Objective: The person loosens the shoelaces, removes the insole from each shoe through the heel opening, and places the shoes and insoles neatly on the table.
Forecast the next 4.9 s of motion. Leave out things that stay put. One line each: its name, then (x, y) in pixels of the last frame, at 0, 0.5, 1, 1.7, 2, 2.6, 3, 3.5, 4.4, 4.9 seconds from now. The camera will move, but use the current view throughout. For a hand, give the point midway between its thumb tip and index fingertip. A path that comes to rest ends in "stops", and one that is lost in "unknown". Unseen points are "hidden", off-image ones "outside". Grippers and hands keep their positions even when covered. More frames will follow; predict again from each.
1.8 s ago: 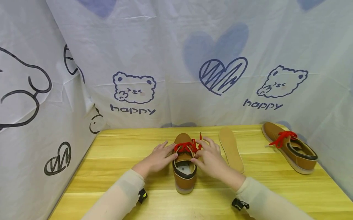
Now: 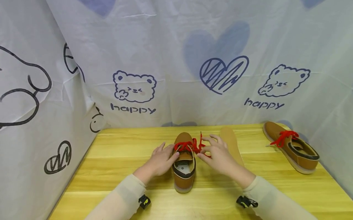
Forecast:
brown shoe with red laces: (184, 162) (185, 162) (185, 162) (184, 161) (184, 161) (175, 160) (164, 160) (149, 160) (131, 161) (121, 161)
left hand: (175, 146) (179, 142) (191, 142) (197, 146) (192, 148) (178, 147) (167, 146) (154, 146) (136, 147) (129, 147)
right hand: (196, 154) (206, 157) (214, 155) (221, 153) (224, 154) (230, 154) (236, 154) (242, 153) (256, 151) (266, 148)

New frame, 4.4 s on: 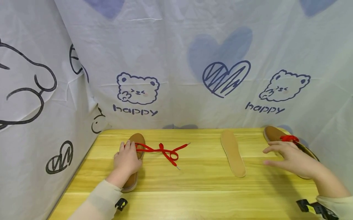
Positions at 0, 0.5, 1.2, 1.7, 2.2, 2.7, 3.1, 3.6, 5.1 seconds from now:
brown shoe with red laces: (132, 162) (123, 162) (116, 163) (110, 162) (107, 162) (103, 162) (102, 162) stops
left hand: (138, 148) (131, 148) (124, 150) (119, 150) (115, 150) (112, 149) (110, 149) (111, 148) (133, 146)
right hand: (257, 155) (267, 151) (278, 143) (283, 139) (287, 136) (286, 134) (286, 134) (286, 137) (280, 142)

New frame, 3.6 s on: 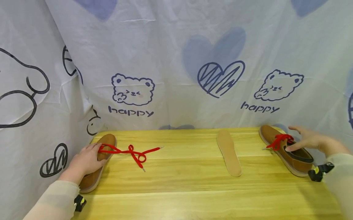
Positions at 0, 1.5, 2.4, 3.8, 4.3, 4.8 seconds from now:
brown shoe with red laces: (287, 151) (286, 150) (284, 150) (281, 153) (278, 154) (272, 152)
red shoelace: (279, 141) (279, 141) (278, 141) (276, 144) (273, 145) (267, 145)
left hand: (107, 150) (129, 147) (140, 149) (157, 148) unknown
right hand: (281, 136) (275, 141) (276, 143) (274, 146) (271, 146) (265, 145)

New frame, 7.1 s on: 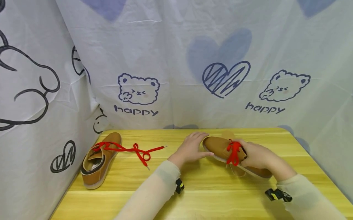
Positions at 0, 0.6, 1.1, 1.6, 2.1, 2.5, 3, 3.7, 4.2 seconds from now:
brown shoe with red laces: (237, 156) (229, 158) (218, 161) (209, 165) (201, 168) (198, 170) stops
red shoelace: (234, 152) (225, 155) (215, 159) (204, 163) (198, 167) (194, 170) stops
left hand: (209, 142) (207, 147) (198, 151) (188, 157) (181, 162) (179, 165) stops
right hand: (232, 151) (222, 153) (212, 156) (204, 159) (197, 162) (194, 165) (192, 166) (204, 165) (205, 164)

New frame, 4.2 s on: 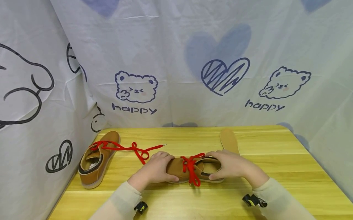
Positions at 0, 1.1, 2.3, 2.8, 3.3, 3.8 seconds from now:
red shoelace: (192, 168) (190, 168) (193, 160) (192, 162) (192, 166) (190, 155)
right hand: (204, 163) (188, 153) (193, 131) (192, 143) (189, 155) (188, 130)

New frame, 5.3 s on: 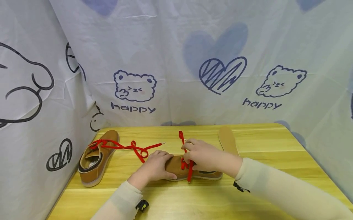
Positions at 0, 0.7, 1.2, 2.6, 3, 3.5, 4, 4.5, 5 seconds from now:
red shoelace: (186, 158) (190, 151) (195, 148) (190, 153) (192, 147) (187, 151) (186, 153) (186, 153) (189, 152)
right hand: (189, 164) (191, 132) (202, 102) (192, 140) (193, 117) (189, 129) (192, 157) (189, 157) (193, 145)

